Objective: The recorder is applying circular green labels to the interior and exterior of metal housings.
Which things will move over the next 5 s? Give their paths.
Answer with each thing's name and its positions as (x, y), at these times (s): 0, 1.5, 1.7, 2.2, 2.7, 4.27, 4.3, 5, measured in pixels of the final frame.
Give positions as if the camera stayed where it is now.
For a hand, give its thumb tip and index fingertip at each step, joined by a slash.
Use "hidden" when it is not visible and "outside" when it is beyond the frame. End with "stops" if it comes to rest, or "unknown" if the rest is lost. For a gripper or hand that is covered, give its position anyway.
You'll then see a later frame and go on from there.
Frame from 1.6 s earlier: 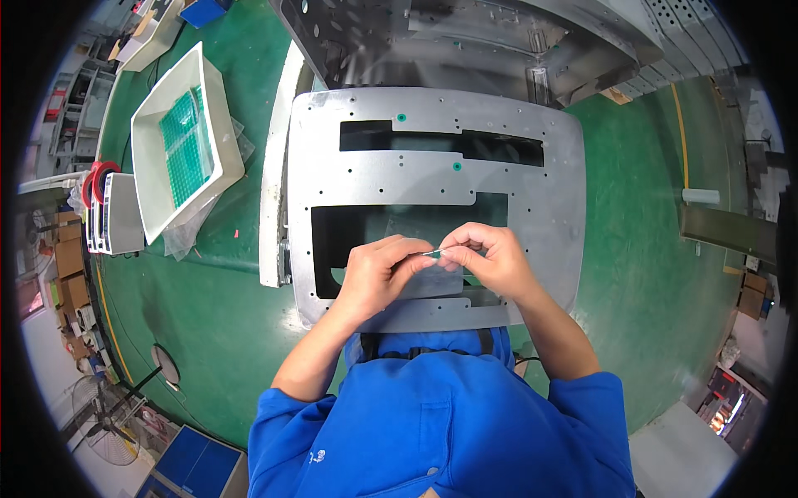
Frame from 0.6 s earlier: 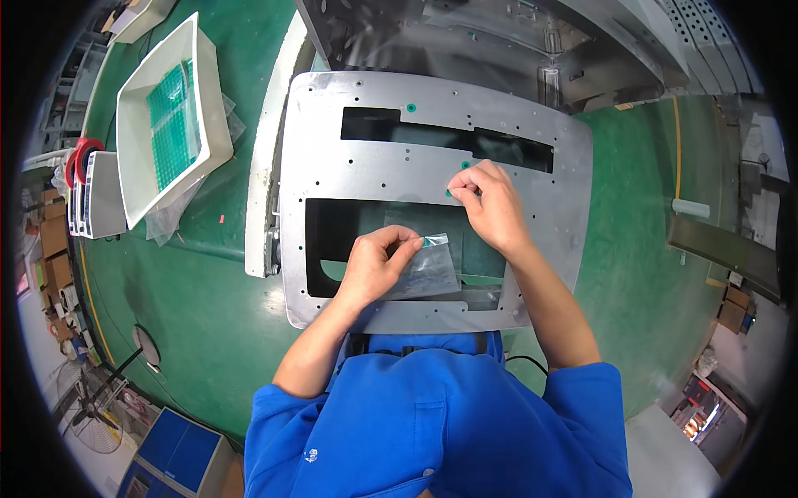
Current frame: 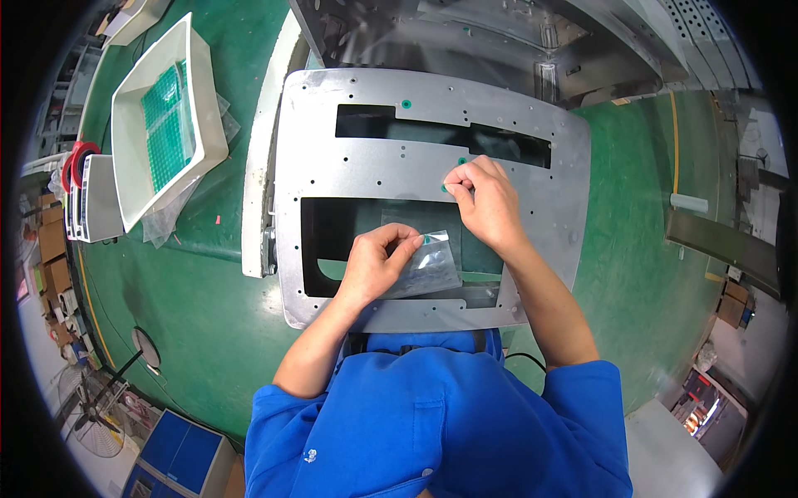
left hand: (418, 240)/(413, 239) (412, 250)/(408, 250) (412, 250)/(409, 248) (409, 250)/(406, 248) (409, 252)/(406, 249) (456, 292)/(449, 286) (457, 292)/(450, 286) (454, 302)/(445, 297)
right hand: (453, 187)/(455, 186) (451, 184)/(452, 183) (451, 185)/(453, 185) (452, 185)/(452, 184) (449, 185)/(453, 174) (474, 297)/(478, 288) (473, 298)/(477, 287) (481, 302)/(480, 296)

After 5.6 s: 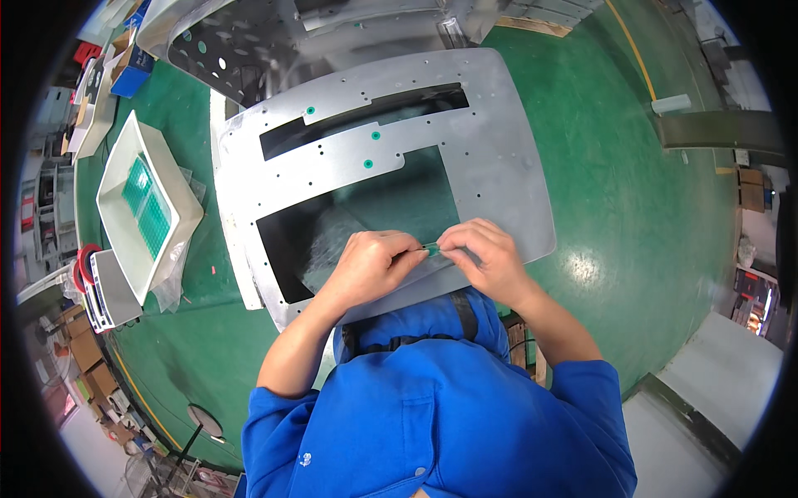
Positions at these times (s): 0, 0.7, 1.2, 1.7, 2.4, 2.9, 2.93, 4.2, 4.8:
clear plastic label backing sheet: (355, 237) (364, 234) (367, 233) (365, 232) (335, 358) (384, 392) (384, 389) (394, 355) (394, 354)
round green label: (433, 249) (478, 196) (475, 197) (472, 198) (479, 193) stops
round green label: hidden (427, 244) (429, 243) (418, 244) (368, 399) (384, 392) (386, 390) (406, 279) (406, 277)
left hand: (421, 256)/(413, 254) (416, 252)/(408, 251) (420, 251)/(412, 250) (407, 252)/(400, 252) (364, 390)/(363, 385) (381, 383)/(382, 378) (382, 382)/(383, 377) (384, 335)/(386, 332) (385, 335)/(387, 331)
right hand: (450, 251)/(451, 246) (486, 195)/(486, 194) unknown

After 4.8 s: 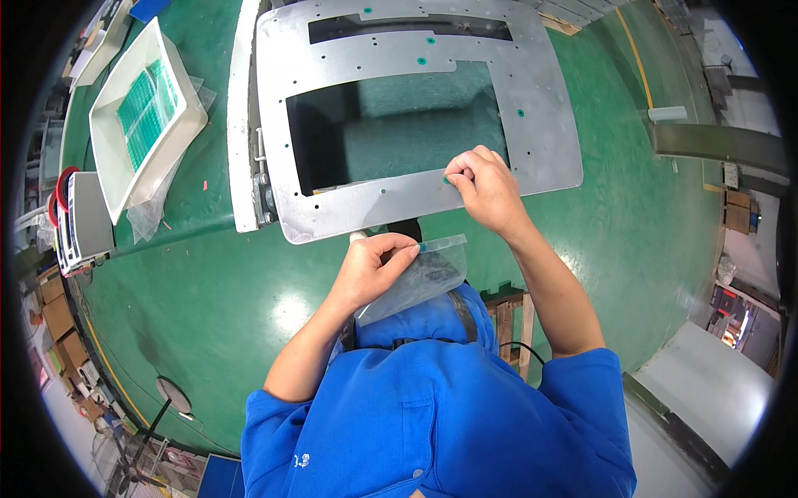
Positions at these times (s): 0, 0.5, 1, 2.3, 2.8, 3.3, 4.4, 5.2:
clear plastic label backing sheet: (421, 276) (422, 278) (364, 296) (337, 237) (339, 239) (340, 238) (355, 266) (270, 103)
gray metal housing with cutouts: (414, 108) (414, 108) (414, 108) (414, 108) (414, 108) (414, 108) (424, 92) outside
round green label: (423, 247) (422, 248) (362, 255) (302, 141) (305, 141) (302, 141) (300, 143) hidden
left hand: (414, 249)/(414, 248) (413, 251)/(412, 249) (357, 268)/(353, 254) (319, 225)/(318, 220) (320, 225)/(318, 220) (320, 224)/(318, 220) (324, 256)/(318, 251) (169, 49)/(173, 46)
right hand: (454, 178)/(454, 176) (451, 175)/(455, 168) (375, 256)/(373, 248) (311, 139)/(310, 136) (310, 138)/(310, 135) (308, 140)/(308, 134) (392, 190)/(428, 183) (548, 55)/(532, 47)

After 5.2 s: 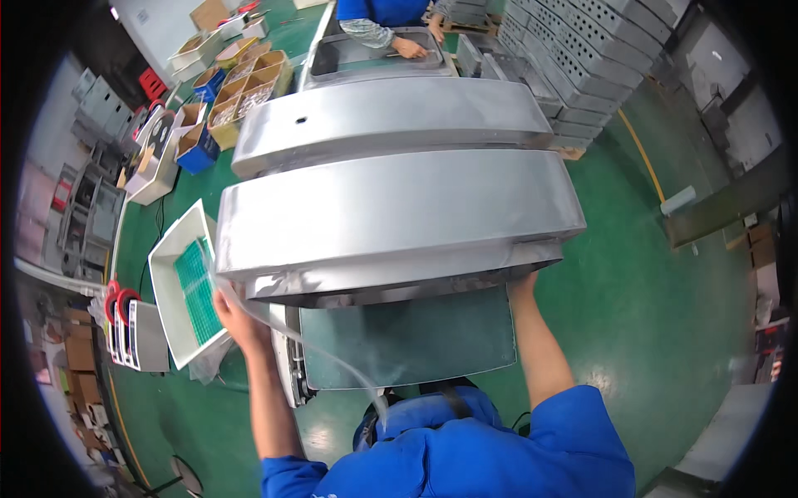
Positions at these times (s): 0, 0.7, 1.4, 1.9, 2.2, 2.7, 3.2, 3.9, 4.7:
clear plastic label backing sheet: (305, 342) (289, 253) (379, 294) (374, 390) (372, 434) (370, 488) (283, 495) (391, 390) (387, 372)
gray metal housing with cutouts: (399, 227) (400, 152) (403, 211) stops
gray metal housing with cutouts: hidden hidden outside outside outside outside (422, 353) (403, 317) (403, 317)
round green label: hidden hidden hidden hidden hidden hidden hidden (395, 345) (386, 325)
left hand: (225, 286)/(227, 278) (253, 195)/(240, 184) (383, 266)/(379, 251) (411, 462)/(403, 456) outside (349, 480)/(345, 477) outside (388, 356)/(383, 346) (383, 334)/(383, 334)
right hand: (536, 252)/(525, 241) (510, 186)/(501, 176) outside outside outside outside (438, 431)/(437, 410) (412, 349)/(409, 341) (400, 331)/(396, 325)

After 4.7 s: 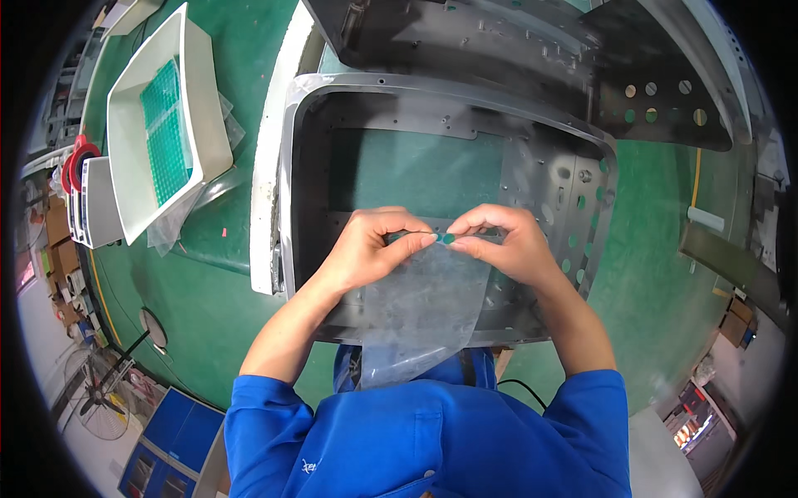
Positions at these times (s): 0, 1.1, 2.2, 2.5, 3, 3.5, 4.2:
clear plastic label backing sheet: (421, 305) (434, 326) (437, 321) (436, 322) (431, 307) (441, 324) (461, 336)
round green label: (446, 238) (451, 128) stops
round green label: hidden hidden hidden hidden (432, 231) (464, 256) (516, 188)
left hand: (430, 243)/(427, 241) (450, 267)/(442, 264) (452, 263)/(446, 260) (452, 263)/(445, 259) (427, 237)/(420, 235) (454, 258)/(450, 258) (453, 256)/(445, 258)
right hand: (458, 247)/(454, 235) (457, 129)/(457, 128) (456, 130)/(456, 127) (456, 130)/(455, 124) (467, 184)/(458, 167) (476, 261)/(471, 251) (519, 191)/(519, 188)

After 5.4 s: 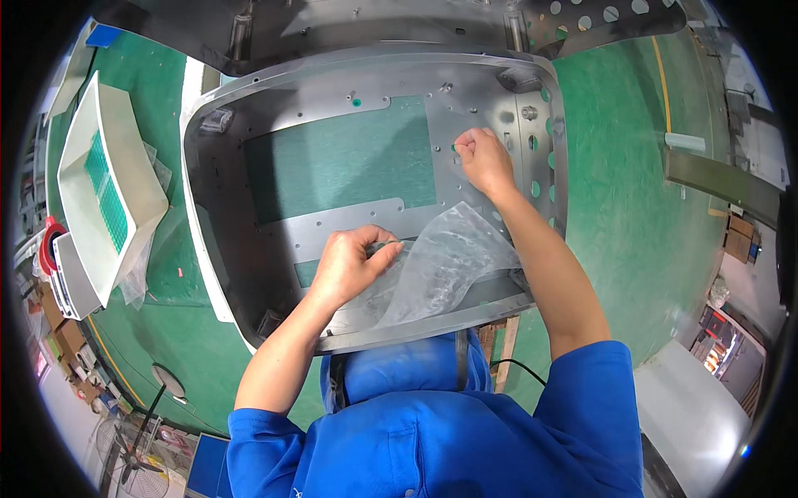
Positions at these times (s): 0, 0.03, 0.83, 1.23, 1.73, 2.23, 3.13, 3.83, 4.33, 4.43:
clear plastic label backing sheet: (436, 264) (436, 264) (383, 294) (369, 379) (380, 443) (401, 370) (396, 370) (397, 370) (387, 385) (386, 380)
round green label: hidden hidden hidden (340, 375) (343, 432) (380, 211) (376, 208) (378, 210) (341, 263) (341, 263)
left hand: (397, 247)/(391, 246) (397, 247)/(392, 246) (379, 248)/(373, 241) (336, 357)/(334, 358) (352, 412)/(347, 411) (371, 335)/(366, 332) (379, 340)/(368, 335) (378, 340)/(368, 335) (350, 350)/(353, 345) (351, 353)/(355, 346)
right hand: (459, 149)/(459, 147) (459, 149)/(459, 147) (400, 259)/(395, 236) (365, 363)/(357, 342) (368, 413)/(357, 410) (388, 206)/(387, 202) (387, 201)/(386, 201) (384, 204)/(382, 192) (379, 346)/(374, 335) (380, 345)/(377, 335)

